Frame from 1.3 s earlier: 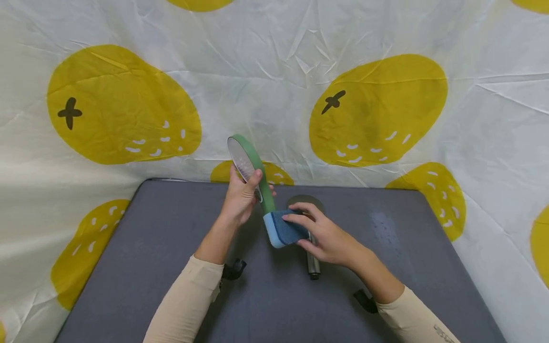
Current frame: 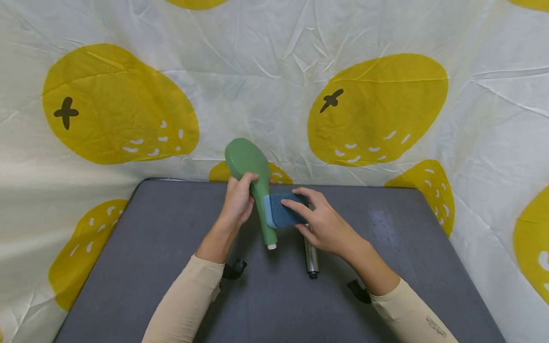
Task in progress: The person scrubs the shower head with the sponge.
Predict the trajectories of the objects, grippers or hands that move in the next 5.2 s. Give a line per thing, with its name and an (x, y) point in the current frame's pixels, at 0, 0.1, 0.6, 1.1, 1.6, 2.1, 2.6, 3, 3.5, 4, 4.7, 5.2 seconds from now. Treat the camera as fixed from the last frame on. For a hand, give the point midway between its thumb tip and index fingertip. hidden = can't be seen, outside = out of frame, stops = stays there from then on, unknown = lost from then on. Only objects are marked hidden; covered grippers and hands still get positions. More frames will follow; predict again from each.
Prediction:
green shower head: (256, 183) (259, 182) (269, 182) (275, 184) (273, 183) (272, 182) (273, 183) (264, 180) (264, 178) (262, 175) (263, 184) (260, 181)
blue sponge: (286, 211) (287, 212) (293, 207) (295, 193) (283, 231) (284, 215) (286, 197) (288, 229) (283, 203) (287, 201) (287, 234) (301, 220)
left hand: (261, 169) (261, 168) (270, 170) (274, 177) (269, 175) (266, 177) (263, 178) (253, 171) (253, 170) (250, 166) (252, 174) (246, 172)
right hand: (294, 216) (297, 216) (302, 212) (303, 199) (295, 233) (294, 219) (294, 202) (300, 234) (292, 209) (297, 209) (300, 240) (310, 228)

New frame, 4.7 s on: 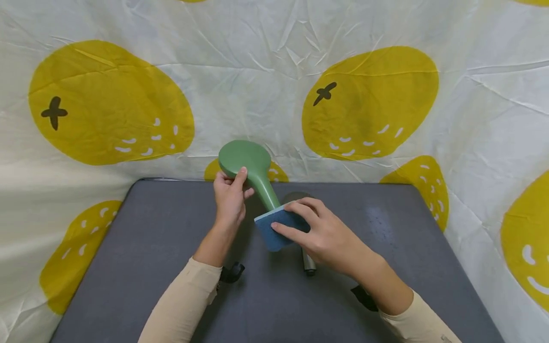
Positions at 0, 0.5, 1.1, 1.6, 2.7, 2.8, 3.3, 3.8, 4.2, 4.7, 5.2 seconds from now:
green shower head: (257, 178) (254, 175) (253, 173) (249, 174) (249, 173) (250, 175) (253, 188) (251, 202) (250, 213) (249, 220) (252, 222)
blue sponge: (280, 228) (293, 214) (294, 213) (303, 216) (321, 204) (327, 201) (349, 193) (353, 196) (353, 201) (355, 208) (358, 207)
left hand: (246, 169) (241, 167) (241, 165) (236, 163) (239, 165) (240, 167) (246, 182) (245, 196) (244, 205) (245, 211) (249, 213)
right hand: (292, 233) (303, 221) (304, 220) (308, 221) (330, 211) (336, 207) (359, 197) (363, 199) (365, 205) (366, 211) (369, 209)

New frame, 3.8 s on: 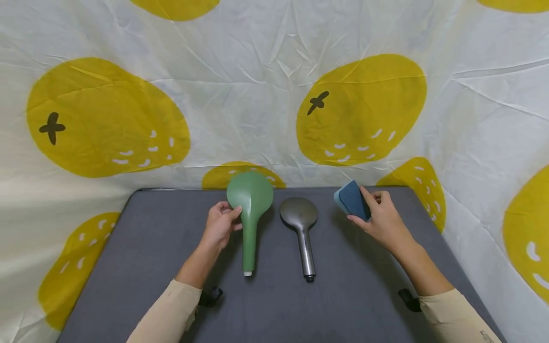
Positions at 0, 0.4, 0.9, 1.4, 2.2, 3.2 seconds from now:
green shower head: (250, 213) (249, 224) (249, 231) stops
blue sponge: (352, 201) (352, 205) (354, 212) (357, 212) (358, 215) (357, 221)
left hand: (243, 207) (243, 217) (245, 223) (248, 224) (244, 224) (240, 220)
right hand: (362, 204) (364, 209) (365, 215) (368, 213) (370, 216) (369, 223)

